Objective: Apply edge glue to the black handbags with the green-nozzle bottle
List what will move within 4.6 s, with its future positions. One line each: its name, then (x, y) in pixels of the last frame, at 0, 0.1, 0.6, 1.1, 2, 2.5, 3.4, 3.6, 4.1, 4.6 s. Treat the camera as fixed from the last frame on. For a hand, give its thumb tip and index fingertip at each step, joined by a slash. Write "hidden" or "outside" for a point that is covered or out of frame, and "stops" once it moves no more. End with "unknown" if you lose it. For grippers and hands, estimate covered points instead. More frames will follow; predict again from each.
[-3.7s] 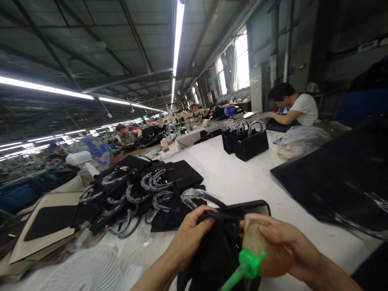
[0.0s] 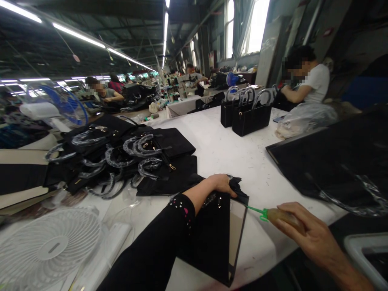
green-nozzle glue bottle: (282, 219) (284, 219) (284, 222) (283, 230) (282, 240) (284, 245) (284, 252) (283, 248) (283, 267) (285, 261)
right hand: (279, 219)/(280, 213) (280, 219)/(281, 213) (282, 224)/(282, 218) (281, 227)/(279, 220) (281, 235)/(278, 227) (282, 244)/(279, 235) (282, 254)/(278, 243) (283, 254)/(279, 243) (281, 263)/(276, 251) (284, 267)/(279, 255)

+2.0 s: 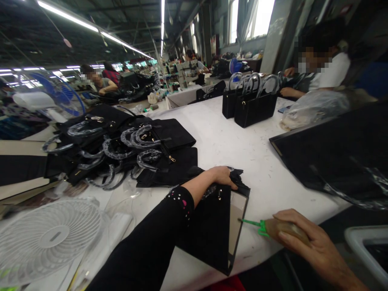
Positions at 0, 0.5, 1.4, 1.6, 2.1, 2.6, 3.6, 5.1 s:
green-nozzle glue bottle: (283, 231) (285, 237) (284, 243) (284, 239) (282, 257) (285, 252) (283, 261) (285, 255)
right hand: (282, 227)/(279, 219) (283, 236)/(279, 227) (282, 245)/(278, 234) (283, 245)/(279, 235) (281, 254)/(276, 242) (284, 258)/(279, 246) (282, 263)/(277, 248) (283, 261)/(279, 247)

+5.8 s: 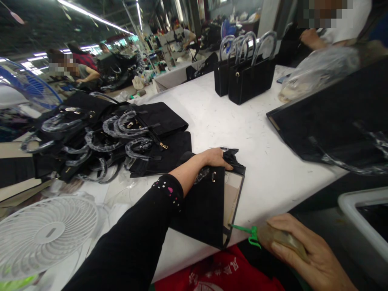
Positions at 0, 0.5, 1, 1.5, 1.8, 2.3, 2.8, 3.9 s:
black handbag with loose lining: (207, 202) (197, 196) (193, 200) (189, 206) (189, 205) (191, 203) (190, 205) (190, 215)
green-nozzle glue bottle: (276, 240) (272, 227) (271, 200) (270, 194) (269, 194) (273, 194) (270, 198) (279, 215)
left hand: (232, 170)/(225, 167) (223, 157)/(215, 155) (208, 177)/(200, 177) (202, 190)/(199, 192) (204, 181)/(198, 183) (205, 176)/(204, 175) (206, 177)/(207, 175) (203, 197)/(210, 192)
right hand: (274, 242)/(269, 234) (269, 228)/(264, 220) (267, 201)/(264, 192) (267, 193)/(264, 187) (265, 196)/(262, 188) (268, 195)/(267, 187) (269, 198)/(267, 190) (277, 217)/(273, 207)

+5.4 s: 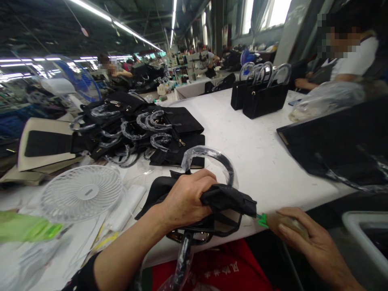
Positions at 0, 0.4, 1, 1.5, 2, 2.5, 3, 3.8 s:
black handbag with loose lining: (199, 210) (201, 214) (207, 220) (209, 219) (209, 218) (210, 219) stops
green-nozzle glue bottle: (284, 225) (284, 233) (282, 237) (284, 233) (288, 230) (284, 232) (286, 230) (286, 239)
left hand: (215, 198)/(219, 193) (212, 200)/(219, 195) (212, 210)/(220, 202) (212, 211)/(221, 202) (210, 210)/(220, 203) (209, 213)/(219, 204) stops
right hand: (284, 227)/(280, 219) (283, 231)/(279, 223) (283, 235)/(278, 228) (280, 229)/(277, 224) (283, 228)/(278, 222) (281, 230)/(275, 227) (285, 227)/(280, 224) (282, 232)/(277, 226)

